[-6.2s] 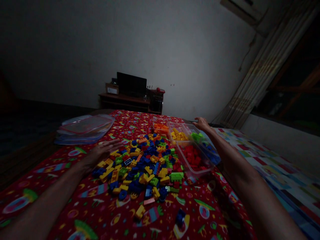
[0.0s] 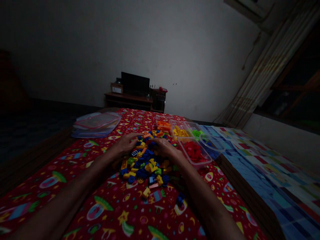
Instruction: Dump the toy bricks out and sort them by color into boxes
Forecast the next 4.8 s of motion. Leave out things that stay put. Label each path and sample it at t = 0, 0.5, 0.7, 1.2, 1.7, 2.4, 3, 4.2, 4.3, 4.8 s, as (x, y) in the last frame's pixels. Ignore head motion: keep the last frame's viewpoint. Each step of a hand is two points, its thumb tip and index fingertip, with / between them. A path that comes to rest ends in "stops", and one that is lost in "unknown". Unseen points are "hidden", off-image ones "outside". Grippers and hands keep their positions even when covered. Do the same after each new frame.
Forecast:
blue brick: hidden hidden hidden hidden hidden (161, 144) (207, 128) hidden hidden hidden
blue brick: hidden hidden hidden hidden hidden hidden (143, 145) (148, 140) (148, 140) (212, 132)
left hand: (140, 141)/(144, 137) (146, 148)/(152, 146) (148, 150)/(155, 149) (147, 151)/(153, 150) (146, 151)/(150, 148) (147, 156)/(149, 153) (149, 149)/(148, 148) (156, 144)/(154, 137) (155, 143)/(153, 136) (131, 142)/(131, 140)
right hand: (155, 148)/(150, 141) (160, 144)/(156, 138) (159, 145)/(157, 139) (164, 148)/(160, 143) (164, 149)/(157, 145) (161, 149)/(156, 145) (203, 130)/(203, 128) (152, 149)/(150, 150) (155, 145)/(152, 147) (210, 133)/(210, 132)

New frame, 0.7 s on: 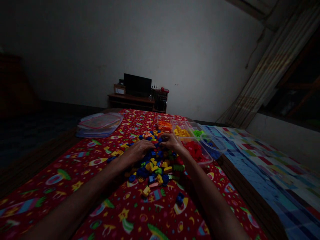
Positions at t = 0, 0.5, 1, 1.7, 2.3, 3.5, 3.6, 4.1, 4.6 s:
blue brick: hidden hidden hidden (161, 143) (207, 128) hidden hidden hidden hidden
blue brick: hidden hidden hidden hidden (144, 144) (149, 139) (149, 139) (213, 132) hidden
left hand: (149, 150)/(156, 148) (148, 150)/(153, 149) (147, 150)/(151, 148) (148, 155)/(149, 153) (149, 148)/(148, 148) (156, 143)/(155, 137) (155, 142)/(154, 136) (133, 142)/(133, 139) (133, 155)/(137, 151)
right hand: (160, 145)/(158, 139) (165, 148)/(160, 143) (165, 149)/(158, 145) (162, 149)/(157, 145) (204, 130)/(204, 128) (152, 148)/(150, 149) (155, 145)/(153, 146) (211, 133)/(212, 131) unknown

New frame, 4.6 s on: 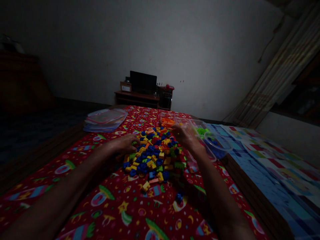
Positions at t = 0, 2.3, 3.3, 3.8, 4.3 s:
blue brick: hidden (147, 153) (202, 121) hidden hidden
left hand: (135, 150)/(139, 147) (139, 137)/(141, 137) (139, 138)/(139, 140) (143, 138)/(143, 133) (155, 154)/(160, 154)

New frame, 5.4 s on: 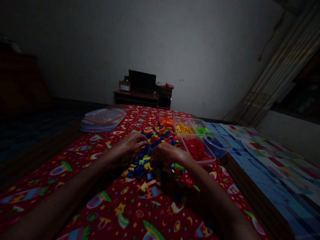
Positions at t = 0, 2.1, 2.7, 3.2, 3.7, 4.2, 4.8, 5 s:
left hand: (145, 142)/(147, 142) (139, 134)/(142, 133) (139, 143)/(140, 138) (147, 141)/(148, 141) (146, 143)/(150, 139) (146, 140)/(148, 138) (141, 135)/(144, 134) (141, 135)/(142, 134)
right hand: (156, 158)/(155, 160) (182, 120)/(182, 121) (162, 151)/(158, 148) (164, 147)/(160, 142) (163, 142)/(159, 137) (153, 150)/(151, 149) (182, 122)/(182, 118) (172, 132)/(170, 130)

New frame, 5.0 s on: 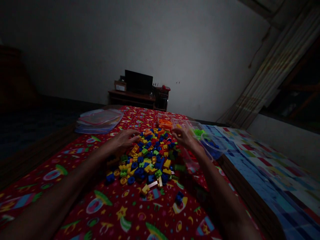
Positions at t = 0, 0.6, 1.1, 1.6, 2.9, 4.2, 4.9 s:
pile of mixed toy bricks: (148, 157) (152, 152) (153, 153) (154, 152) (151, 153) stops
long green brick: (179, 167) (179, 167) (179, 167) (179, 167) (179, 167) (179, 167) (173, 140)
left hand: (141, 137)/(141, 136) (118, 168)/(121, 152) (149, 157)/(148, 139) (185, 200)/(194, 190) (155, 140)/(156, 139) (152, 139)/(153, 139) (146, 131)/(148, 127)
right hand: (172, 134)/(170, 133) (132, 188)/(130, 183) (159, 158)/(155, 148) (178, 136)/(174, 131) (174, 147)/(171, 143) (195, 124)/(196, 127) (176, 146)/(178, 145)

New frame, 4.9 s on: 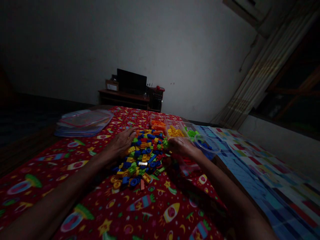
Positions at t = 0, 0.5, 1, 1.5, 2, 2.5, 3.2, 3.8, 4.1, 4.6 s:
green brick: hidden hidden hidden (134, 138) (135, 138) (138, 139) (138, 140) (147, 137) (173, 129) hidden
left hand: (137, 133)/(140, 129) (132, 133)/(134, 129) (132, 136)/(134, 135) (135, 139)/(135, 138) (136, 136)/(135, 137) (138, 136)/(140, 136) (140, 136)/(139, 133) (144, 135)/(143, 124) (138, 141)/(139, 141) (131, 151)/(138, 142)
right hand: (169, 148)/(172, 148) (186, 122)/(189, 123) (164, 148)/(159, 147) (167, 137)/(169, 140) (165, 149)/(162, 145) (158, 144)/(156, 142) (190, 123)/(190, 122) (151, 144)/(148, 145) (175, 131)/(174, 133) (167, 132)/(165, 134)

